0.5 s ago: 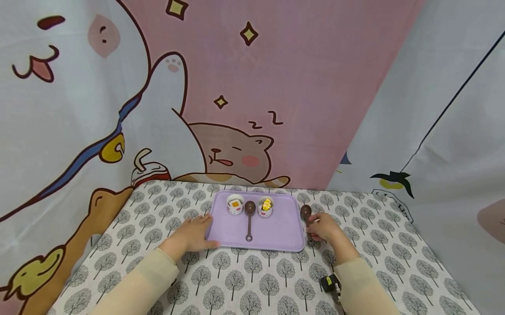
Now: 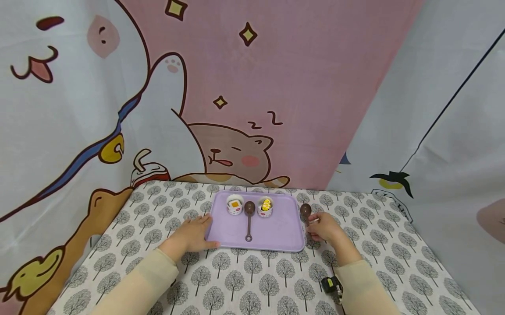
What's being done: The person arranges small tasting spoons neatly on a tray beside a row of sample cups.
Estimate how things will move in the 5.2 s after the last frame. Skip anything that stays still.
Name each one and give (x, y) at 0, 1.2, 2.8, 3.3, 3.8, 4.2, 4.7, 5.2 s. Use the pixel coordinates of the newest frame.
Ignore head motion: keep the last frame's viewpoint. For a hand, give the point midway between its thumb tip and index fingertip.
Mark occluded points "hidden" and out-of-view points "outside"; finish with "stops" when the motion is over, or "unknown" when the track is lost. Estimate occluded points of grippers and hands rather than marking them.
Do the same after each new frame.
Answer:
brown plastic spoon: (307, 221) (297, 221) (283, 221) stops
right hand: (314, 226) (304, 226) (290, 226) stops

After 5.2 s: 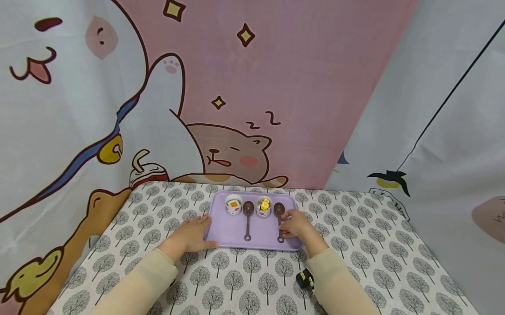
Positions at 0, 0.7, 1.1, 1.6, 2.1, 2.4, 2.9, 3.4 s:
right hand: (286, 225) (292, 226) (296, 226) (302, 228) (308, 226) (312, 224) (322, 220) unknown

